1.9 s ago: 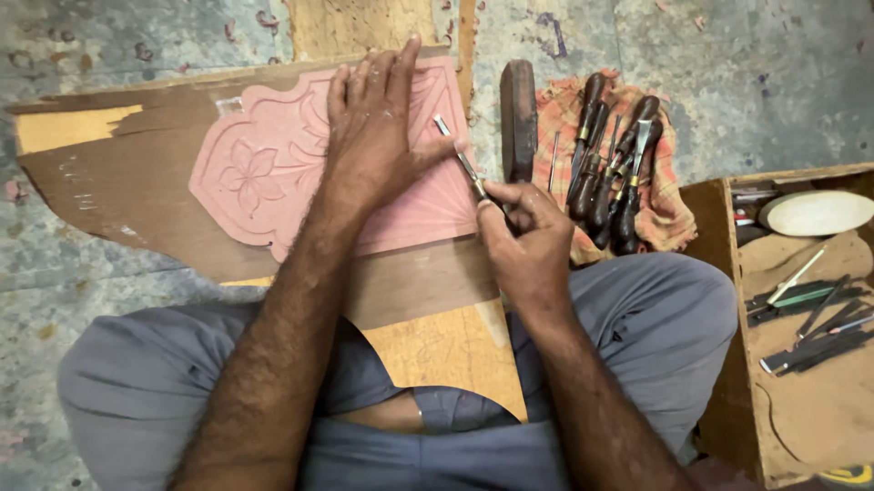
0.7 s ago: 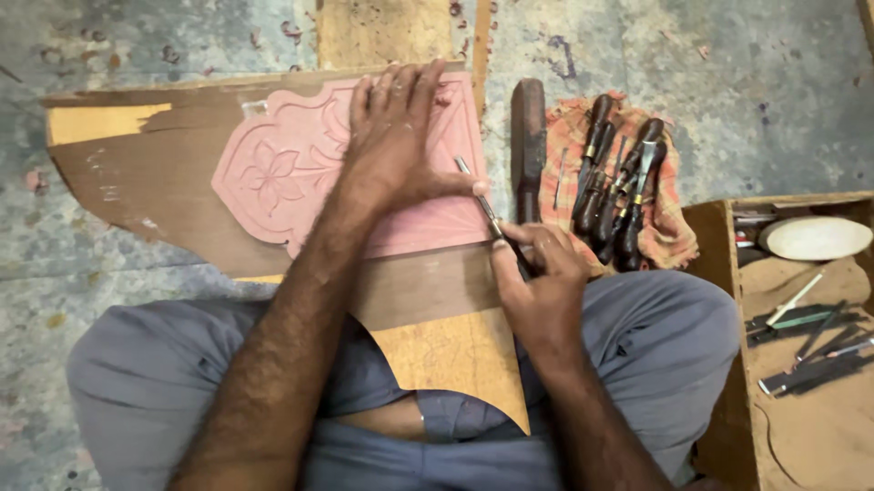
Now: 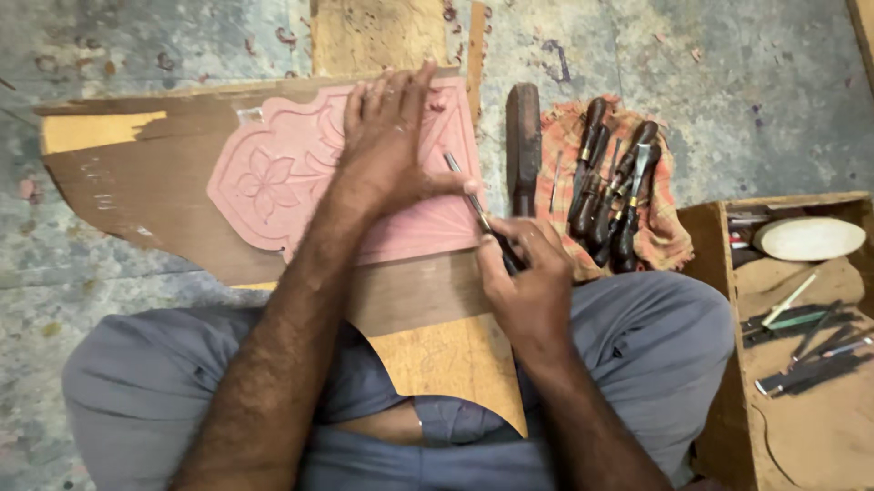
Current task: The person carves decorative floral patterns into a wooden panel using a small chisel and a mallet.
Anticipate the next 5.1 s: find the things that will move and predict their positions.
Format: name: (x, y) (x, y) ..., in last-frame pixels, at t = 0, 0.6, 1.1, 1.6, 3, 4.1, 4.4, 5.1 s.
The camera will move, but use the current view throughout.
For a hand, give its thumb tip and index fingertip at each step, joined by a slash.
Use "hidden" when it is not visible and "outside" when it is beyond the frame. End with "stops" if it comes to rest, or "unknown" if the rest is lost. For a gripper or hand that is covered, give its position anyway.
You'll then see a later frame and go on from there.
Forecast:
small chisel with dark wooden handle: (483, 222) (500, 181) (500, 223) (491, 233) (499, 233) (483, 207) stops
left hand: (471, 196)/(428, 60) (473, 164)/(422, 54) (428, 121)/(403, 54) (469, 202)/(430, 61) (425, 123)/(415, 58) (461, 175)/(413, 50) (462, 179)/(410, 53) (461, 182)/(412, 58)
right hand: (489, 237)/(494, 219) (513, 195)/(511, 178) (511, 243)/(511, 220) (497, 252)/(500, 230) (507, 250)/(507, 228) (489, 219)/(489, 198) (492, 223)/(492, 205) (493, 228)/(492, 206)

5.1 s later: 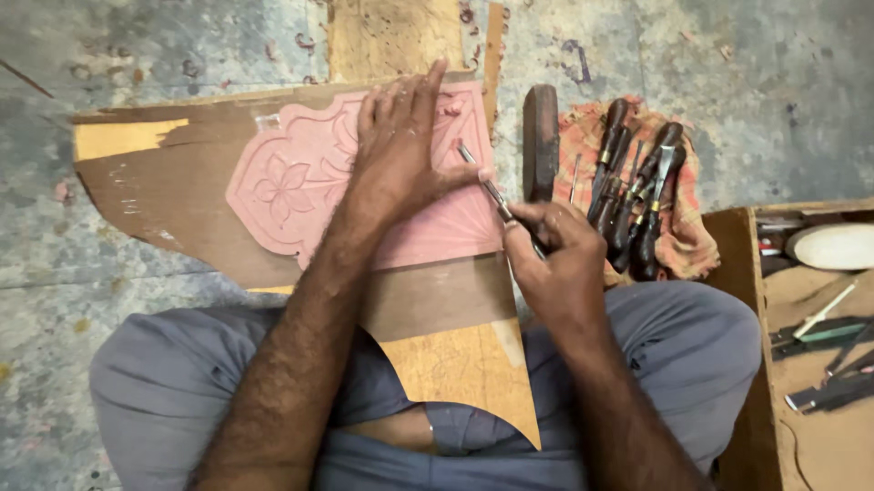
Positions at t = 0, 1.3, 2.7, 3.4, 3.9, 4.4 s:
small chisel with dark wooden handle: (504, 211) (505, 230) (516, 232) (498, 218) (498, 218) (526, 193)
left hand: (480, 183)/(432, 61) (485, 201)/(431, 63) (456, 130)/(442, 57) (482, 196)/(436, 62) (478, 198)/(436, 68) (459, 177)/(437, 70)
right hand: (511, 229)/(510, 207) (513, 244)/(512, 229) (524, 248)/(524, 229) (507, 234)/(505, 217) (508, 237)/(509, 215) (534, 214)/(537, 191)

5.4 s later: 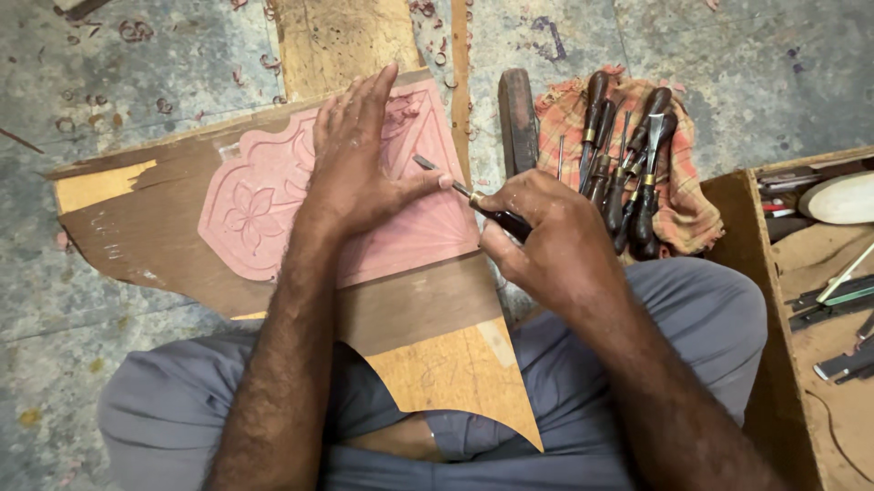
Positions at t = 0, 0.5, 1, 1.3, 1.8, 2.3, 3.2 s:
small chisel with dark wooden handle: (477, 199) (483, 186) (531, 206) (498, 231) (481, 231) (480, 225) (473, 240)
left hand: (449, 194)/(389, 63) (448, 185)/(384, 67) (409, 127)/(377, 56) (446, 164)/(383, 59) (465, 197)/(392, 63) (459, 188)/(388, 63) (455, 203)/(394, 69)
right hand: (485, 229)/(489, 204) (492, 213)/(494, 189) (543, 229)/(544, 203) (520, 248)/(512, 223) (490, 252)/(489, 229) (486, 241)/(485, 217) (478, 257)/(481, 235)

